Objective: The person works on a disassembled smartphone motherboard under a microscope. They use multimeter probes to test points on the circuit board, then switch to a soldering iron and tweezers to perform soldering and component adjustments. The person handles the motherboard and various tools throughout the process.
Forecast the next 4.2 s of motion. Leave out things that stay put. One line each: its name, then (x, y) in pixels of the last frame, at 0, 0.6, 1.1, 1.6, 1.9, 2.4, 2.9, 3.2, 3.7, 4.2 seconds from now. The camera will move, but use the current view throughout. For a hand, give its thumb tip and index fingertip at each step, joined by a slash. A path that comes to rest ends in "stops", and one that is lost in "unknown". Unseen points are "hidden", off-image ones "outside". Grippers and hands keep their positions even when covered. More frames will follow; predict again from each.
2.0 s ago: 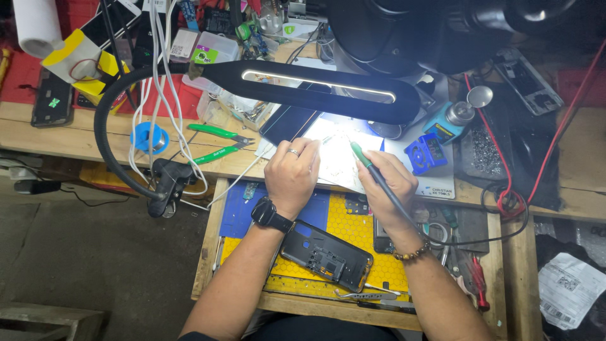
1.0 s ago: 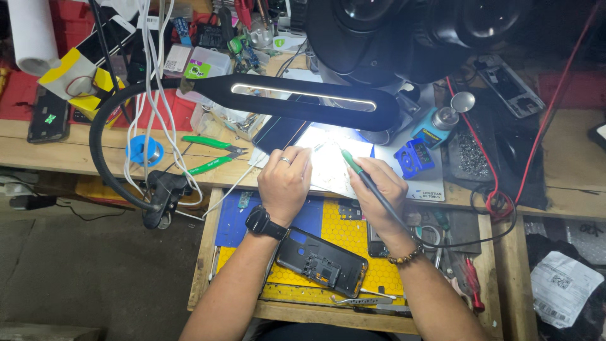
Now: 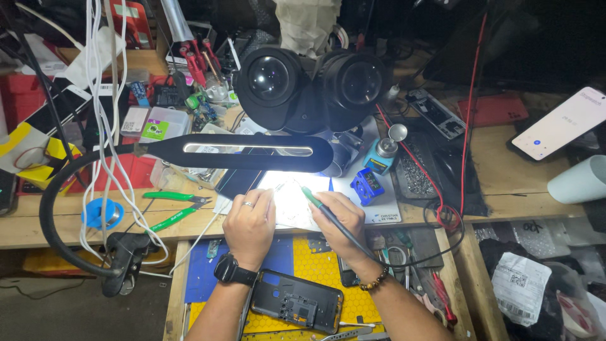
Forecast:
soldering iron with green grip: (329, 214) (328, 215) (327, 216) (326, 209) (326, 209) (338, 208) stops
metal tweezers: hidden hidden hidden (270, 186) (270, 186) (263, 181) (278, 179) (279, 176) (267, 176) (275, 191)
small blue-green circuit board: hidden hidden hidden hidden hidden hidden hidden hidden (270, 182) (285, 204)
left hand: (271, 200)/(271, 191) (270, 200)/(270, 190) (269, 201)/(269, 191) (266, 195)/(266, 187) (266, 196)/(266, 187) (264, 191)/(259, 180) (282, 189)/(269, 184) (286, 190)/(270, 183) (270, 188)/(258, 185) (279, 198)/(268, 191)
right hand: (313, 206)/(316, 193) (312, 206)/(315, 194) (311, 207)/(314, 194) (309, 202)/(312, 189) (309, 203)/(312, 189) (320, 197)/(325, 188) stops

